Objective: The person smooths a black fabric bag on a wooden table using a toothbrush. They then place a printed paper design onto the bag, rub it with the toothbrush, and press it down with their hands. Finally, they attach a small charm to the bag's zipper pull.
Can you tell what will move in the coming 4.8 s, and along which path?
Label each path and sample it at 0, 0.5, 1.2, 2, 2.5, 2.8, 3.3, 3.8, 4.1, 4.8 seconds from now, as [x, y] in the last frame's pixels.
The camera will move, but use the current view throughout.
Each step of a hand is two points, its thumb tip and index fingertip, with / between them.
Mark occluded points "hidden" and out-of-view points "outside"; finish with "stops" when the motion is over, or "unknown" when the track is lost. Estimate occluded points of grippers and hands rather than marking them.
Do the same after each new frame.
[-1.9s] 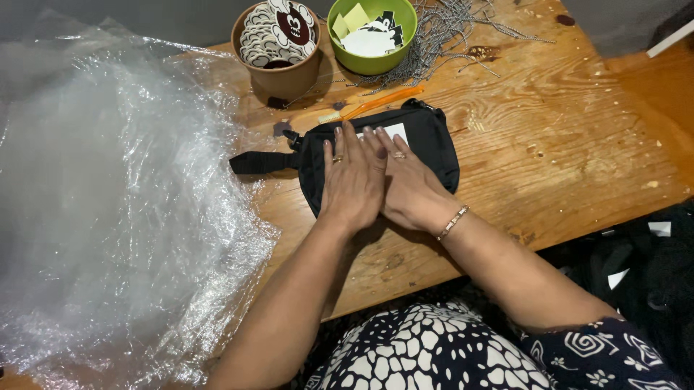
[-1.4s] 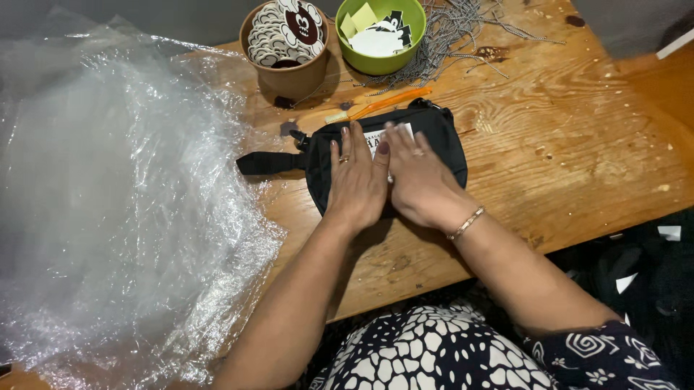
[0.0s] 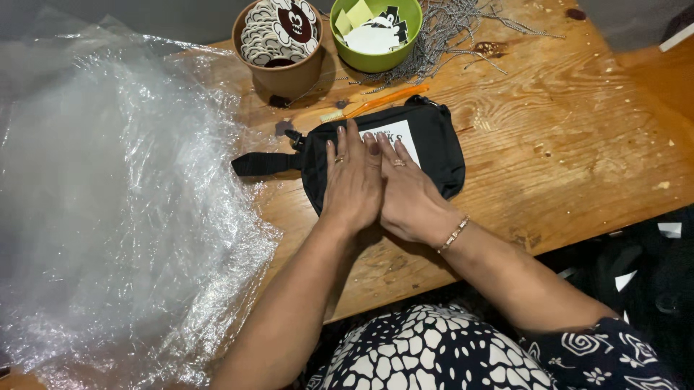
black fabric pouch with white print: [384, 160] [384, 160] [384, 160] [384, 160] [381, 197] [375, 202] [368, 203] [376, 202] [374, 201] [372, 177]
left hand: [376, 143]/[355, 126] [391, 150]/[359, 130] [399, 162]/[355, 142] [383, 148]/[356, 140] [386, 182]/[357, 157] [362, 164]/[353, 152] [379, 159]/[364, 150] [386, 157]/[377, 150] [389, 153]/[378, 147] [387, 151]/[366, 117]
right hand: [373, 211]/[358, 157] [378, 210]/[365, 152] [393, 158]/[414, 125] [370, 222]/[365, 187] [388, 160]/[379, 147] [376, 156]/[377, 148] [391, 146]/[394, 141] [405, 148]/[398, 138] [399, 153]/[401, 145] [397, 134]/[402, 126]

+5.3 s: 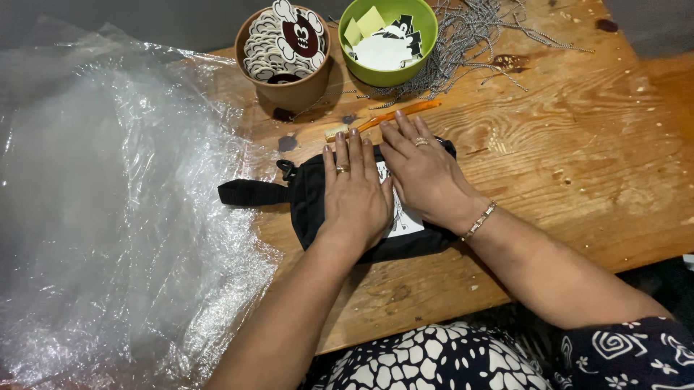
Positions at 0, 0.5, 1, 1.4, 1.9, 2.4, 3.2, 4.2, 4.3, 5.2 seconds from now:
skull and crossbones charm: [300, 36] [300, 36] [300, 36] [300, 36] [300, 36] [300, 36] [300, 36] [298, 31] [299, 30] [367, 115]
left hand: [391, 181]/[366, 142] [386, 180]/[367, 142] [386, 200]/[367, 148] [394, 205]/[365, 143] [393, 199]/[363, 145] [375, 176]/[361, 163] [372, 176]/[356, 172] [304, 22]/[274, 18] [301, 27]/[279, 11] [350, 98]/[328, 82]
right hand: [389, 172]/[381, 146] [382, 176]/[373, 157] [363, 200]/[370, 158] [361, 215]/[375, 161] [385, 186]/[389, 178] [383, 179]/[387, 178] [390, 168]/[394, 170] [352, 224]/[358, 165] [352, 224]/[358, 165] [347, 220]/[354, 164]

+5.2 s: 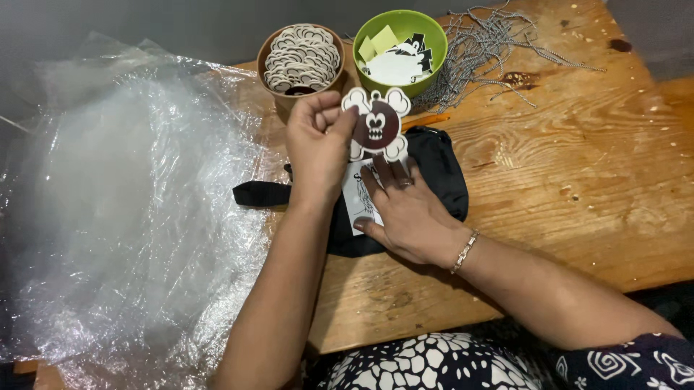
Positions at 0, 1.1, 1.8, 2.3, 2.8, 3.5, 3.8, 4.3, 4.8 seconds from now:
skull and crossbones charm: [375, 126] [388, 187] [391, 188] [391, 188] [390, 186] [384, 176] stops
small metal ball chain: hidden hidden hidden hidden [398, 119] [380, 161] [376, 160] [380, 154] [381, 156]
left hand: [359, 109]/[339, 94] [385, 168]/[386, 163] [383, 165]/[383, 160] [384, 166]/[383, 160] [381, 167]/[381, 160] [377, 161]/[372, 147] [378, 165]/[376, 149] [376, 163]/[367, 143] [379, 164]/[371, 145]
right hand: [353, 226]/[363, 171] [415, 156]/[407, 155] [403, 135]/[400, 135] [389, 117]/[394, 117] [391, 110]/[394, 109] [382, 165]/[381, 160] [382, 159]/[377, 156] [384, 159]/[388, 157] [385, 159]/[393, 161]

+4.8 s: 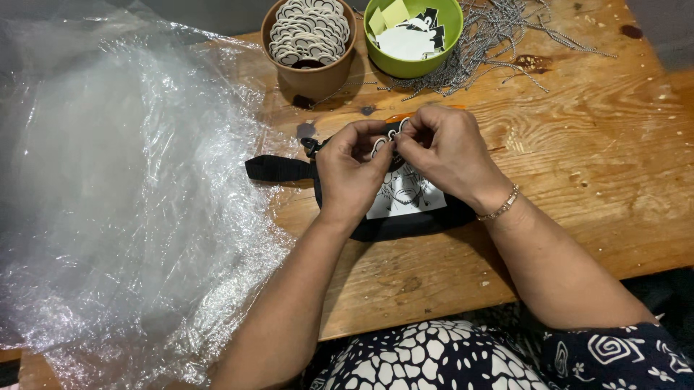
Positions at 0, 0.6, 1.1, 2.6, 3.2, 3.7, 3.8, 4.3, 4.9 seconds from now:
black fabric pouch with white print: [402, 182] [402, 182] [402, 182] [402, 182] [402, 182] [402, 182] [405, 183] [405, 183] [386, 206]
skull and crossbones charm: [394, 156] [394, 158] [397, 163] [391, 192] [395, 191] [399, 189] [407, 190] [457, 209] [434, 212]
small metal ball chain: [395, 136] [393, 135] [395, 141] [405, 128] [380, 140] [391, 139] [407, 138] [452, 145] [410, 152]
left hand: [392, 144]/[385, 124] [395, 146]/[387, 121] [392, 142]/[397, 142] [373, 132]/[370, 134] [370, 131]/[369, 133] [372, 127]/[372, 126] [377, 136]/[373, 131] [417, 179]/[390, 135] [403, 202]/[374, 157]
right hand: [400, 140]/[407, 142] [398, 136]/[398, 133] [398, 146]/[395, 135] [399, 137]/[396, 130] [379, 136]/[375, 131] [390, 136]/[387, 134] [403, 135]/[399, 134] [452, 152]/[452, 151] [405, 150]/[406, 149]

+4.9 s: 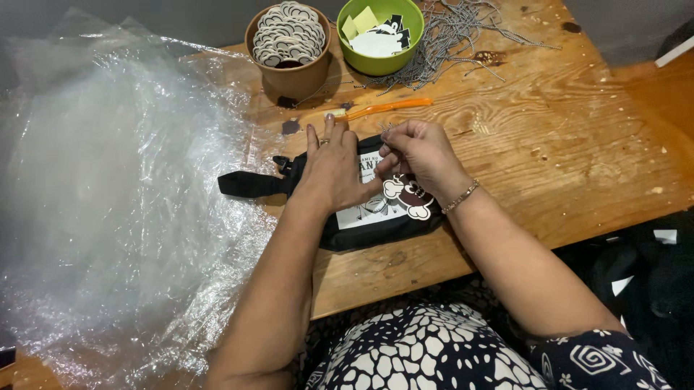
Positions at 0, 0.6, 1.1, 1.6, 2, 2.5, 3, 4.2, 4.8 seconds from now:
skull and crossbones charm: [412, 193] [411, 190] [404, 187] [406, 180] stops
small metal ball chain: [386, 139] [384, 139] [381, 139] [402, 127] [404, 129] [414, 130] stops
orange toothbrush: [378, 108] [380, 106] [397, 106] stops
left hand: [383, 183]/[353, 146] [364, 146]/[353, 132] [374, 136]/[362, 115] [401, 122]/[393, 132] [397, 123]/[396, 128] [393, 124]/[388, 123] [404, 125]/[398, 127] [403, 117]/[400, 123] [404, 124]/[397, 130]
right hand: [381, 137]/[383, 137] [389, 145]/[386, 142] [382, 144]/[380, 139] [404, 124]/[402, 125] [404, 127]/[404, 127] [416, 128]/[414, 132] stops

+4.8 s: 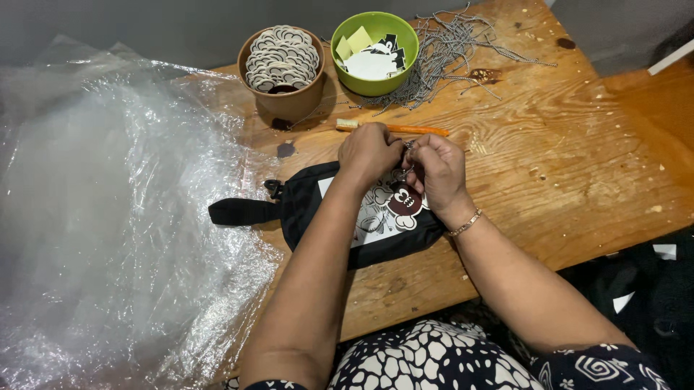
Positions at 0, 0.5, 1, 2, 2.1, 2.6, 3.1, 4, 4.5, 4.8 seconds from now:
left hand: [400, 146]/[392, 151] [386, 142]/[388, 136] [398, 149]/[388, 148] [399, 143]/[391, 140] [397, 142]/[388, 138] [398, 142]/[396, 139] [394, 153]/[385, 160] [389, 142]/[384, 139] [400, 147]/[391, 155] [403, 157]/[393, 156]

